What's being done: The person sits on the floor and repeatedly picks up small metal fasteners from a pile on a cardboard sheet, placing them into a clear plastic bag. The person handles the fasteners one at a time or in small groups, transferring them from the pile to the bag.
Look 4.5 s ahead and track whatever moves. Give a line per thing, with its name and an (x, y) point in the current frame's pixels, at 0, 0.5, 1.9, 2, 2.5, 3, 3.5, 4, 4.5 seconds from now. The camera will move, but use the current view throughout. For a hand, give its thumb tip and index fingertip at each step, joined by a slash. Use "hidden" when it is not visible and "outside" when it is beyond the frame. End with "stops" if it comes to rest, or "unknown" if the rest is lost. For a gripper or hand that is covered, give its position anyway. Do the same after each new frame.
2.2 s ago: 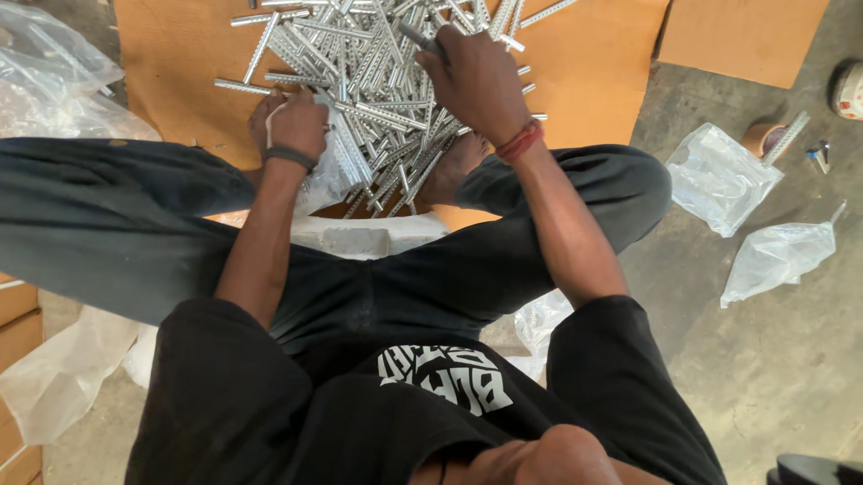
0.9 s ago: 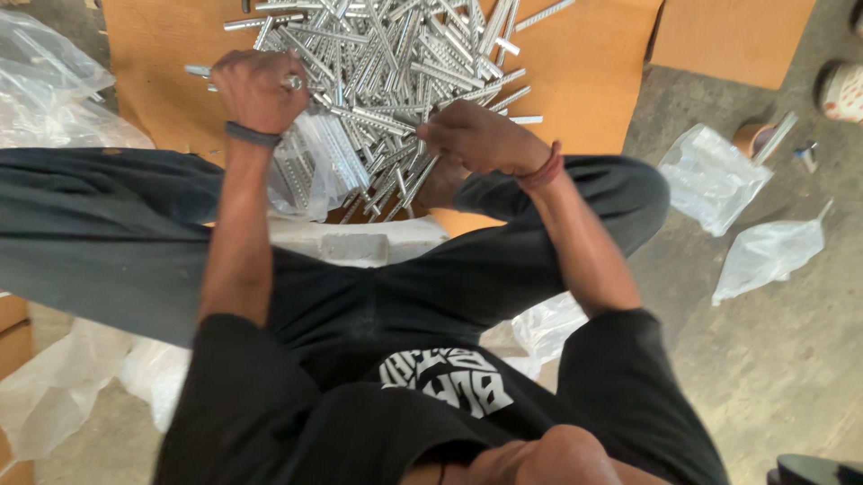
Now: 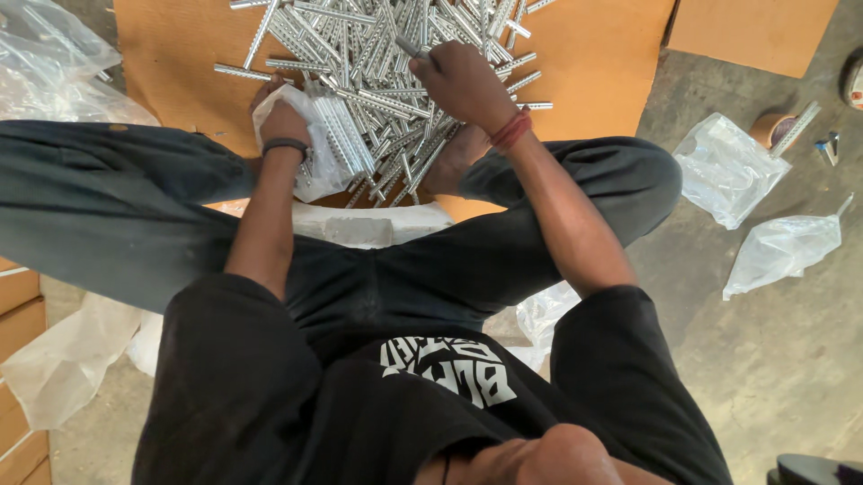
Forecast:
dark metal hand tool: (415, 51) (411, 48) (406, 61) (399, 91) (391, 110) (400, 118) (423, 45) (393, 62) (386, 54)
silver ribbed metal rod: hidden hidden (328, 58) (322, 74) (320, 90) (340, 102) hidden hidden hidden
left hand: (304, 108)/(296, 105) (281, 94)/(260, 88) (336, 42)/(310, 74) (340, 49)/(315, 80) (337, 84)/(334, 87) (358, 102)/(360, 96) (350, 56)/(335, 18) (311, 91)/(314, 94) (343, 92)/(315, 75)
right hand: (412, 61)/(438, 80) (410, 56)/(435, 79) (395, 76)/(420, 78) (398, 99)/(418, 95) (396, 123)/(418, 127) (393, 125)/(417, 129) (430, 53)/(444, 94) (397, 70)/(413, 97) (390, 64)/(408, 90)

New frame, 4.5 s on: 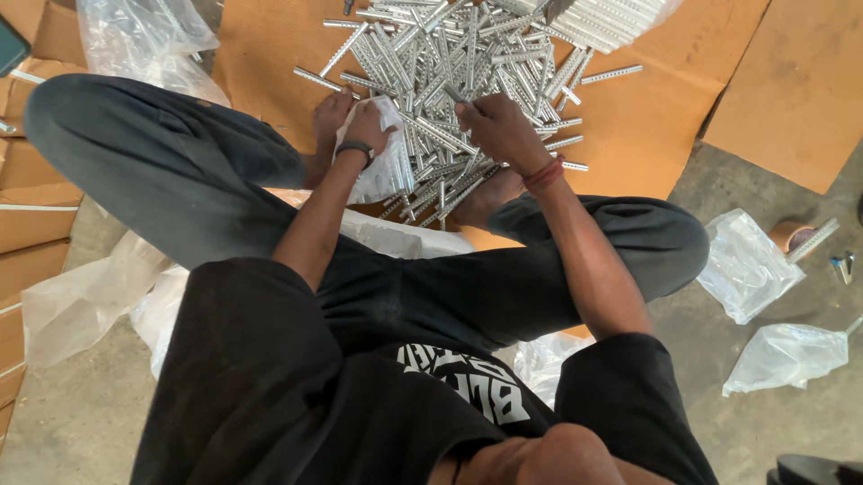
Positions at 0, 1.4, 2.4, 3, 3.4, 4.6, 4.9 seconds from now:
dark metal hand tool: (457, 97) (460, 104) (448, 107) (460, 134) (534, 71) (489, 91) (424, 145)
silver ribbed metal rod: hidden (360, 143) (384, 71) (412, 130) hidden hidden hidden
silver ribbed metal rod: hidden hidden hidden hidden hidden (322, 94) (342, 94)
left hand: (403, 120)/(382, 101) (377, 135)/(371, 130) (363, 44)/(398, 65) (438, 121)/(431, 125) (441, 95)/(454, 81) (324, 59)/(320, 68) (281, 44)/(305, 40)
right hand: (460, 106)/(468, 132) (454, 109)/(474, 129) (444, 115)/(445, 126) (465, 135)/(476, 143) (539, 76)/(541, 100) (490, 101)/(501, 118) (429, 152)/(445, 164)

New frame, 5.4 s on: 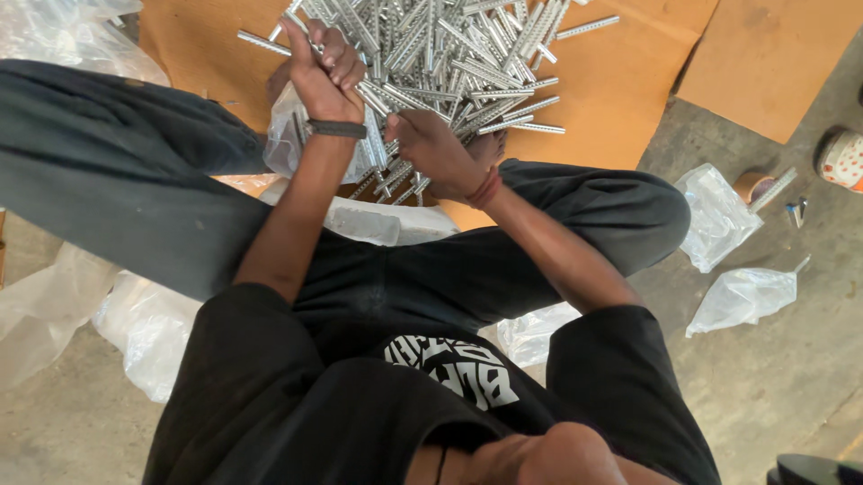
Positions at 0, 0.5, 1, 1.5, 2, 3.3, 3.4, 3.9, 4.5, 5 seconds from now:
dark metal hand tool: (395, 119) (460, 62) (443, 68) (438, 77) (388, 105) (455, 114) (455, 119) (484, 53) (460, 64) (447, 61)
silver ribbed metal rod: hidden hidden hidden hidden (289, 64) (407, 104) (405, 108) (394, 39) hidden hidden
left hand: (276, 22)/(314, 37) (343, 22)/(342, 16) (336, 114)/(325, 108) (329, 103)/(322, 97) (220, 4)/(246, 4) (428, 108)/(427, 110) (431, 115)/(429, 116) (385, 48)/(388, 28) (319, 102)/(313, 105) (290, 54)/(276, 63)
right hand: (390, 114)/(395, 137) (467, 50)/(452, 81) (451, 50)/(435, 80) (443, 63)/(431, 91) (390, 115)/(399, 134) (447, 113)/(473, 131) (451, 118)/(474, 138) (492, 41)/(486, 77) (465, 48)/(461, 77) (446, 63)/(447, 91)

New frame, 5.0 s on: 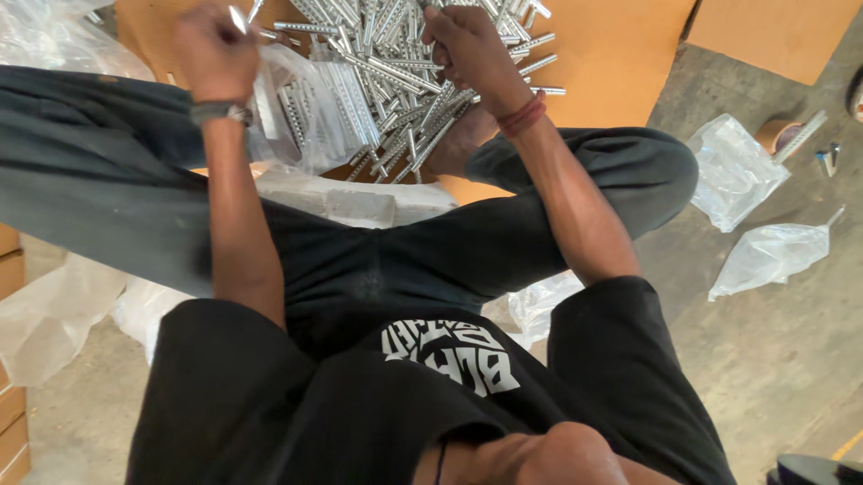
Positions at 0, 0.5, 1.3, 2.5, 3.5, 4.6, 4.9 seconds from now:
dark metal hand tool: (429, 11) (375, 94) (393, 74) (465, 4) (422, 34) (385, 75) (386, 66)
silver ribbed metal rod: (237, 20) (280, 41) outside (328, 29) hidden hidden hidden
left hand: (261, 24)/(248, 35) outside outside (356, 3)/(351, 26) (321, 75)/(295, 64) outside outside
right hand: (427, 13)/(432, 47) (370, 106)/(395, 114) (393, 86)/(415, 117) (462, 30)/(486, 39) (420, 47)/(446, 51) (382, 84)/(408, 99) (381, 78)/(404, 88)

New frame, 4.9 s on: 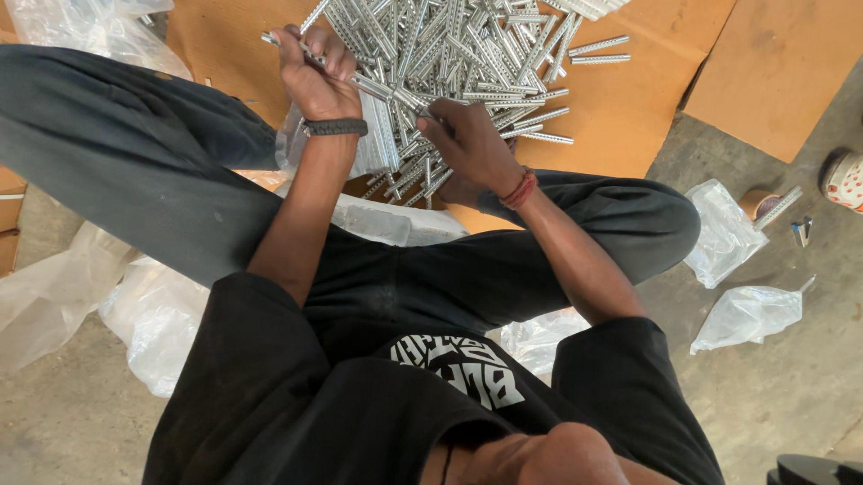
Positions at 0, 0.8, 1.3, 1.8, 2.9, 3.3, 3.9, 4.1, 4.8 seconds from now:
dark metal hand tool: (425, 112) (437, 115) (481, 75) (484, 73) (467, 68) (444, 98) (430, 118) (428, 117) (418, 154)
silver ribbed metal rod: (325, 66) (306, 42) hidden hidden hidden hidden hidden hidden hidden
left hand: (271, 33)/(296, 35) outside/(295, 15) (312, 104)/(287, 95) (315, 96)/(309, 78) (338, 121)/(324, 110) (285, 21)/(323, 39) (295, 29)/(315, 40) (292, 31)/(313, 41) (265, 10)/(290, 27)
right hand: (420, 121)/(437, 132) (434, 128)/(451, 135) (472, 75)/(483, 98) (477, 74)/(479, 90) (457, 70)/(475, 87) (438, 100)/(451, 116) (421, 122)/(444, 139) (416, 122)/(436, 134) (424, 134)/(421, 164)

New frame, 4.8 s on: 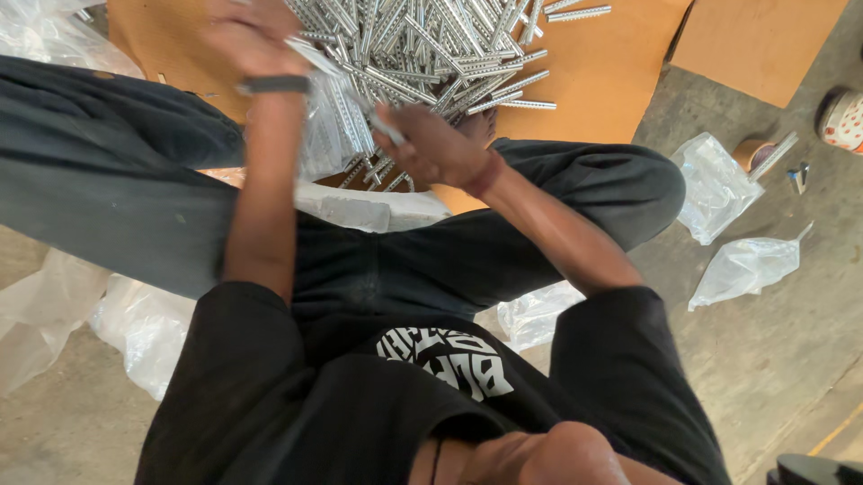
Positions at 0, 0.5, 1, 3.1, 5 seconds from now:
dark metal hand tool: (386, 129) (444, 53) (419, 59) (459, 54) (376, 133)
right hand: (390, 106)/(389, 139) (451, 25)/(438, 62) (418, 30)/(411, 67) (465, 32)/(451, 57) (363, 112)/(372, 144)

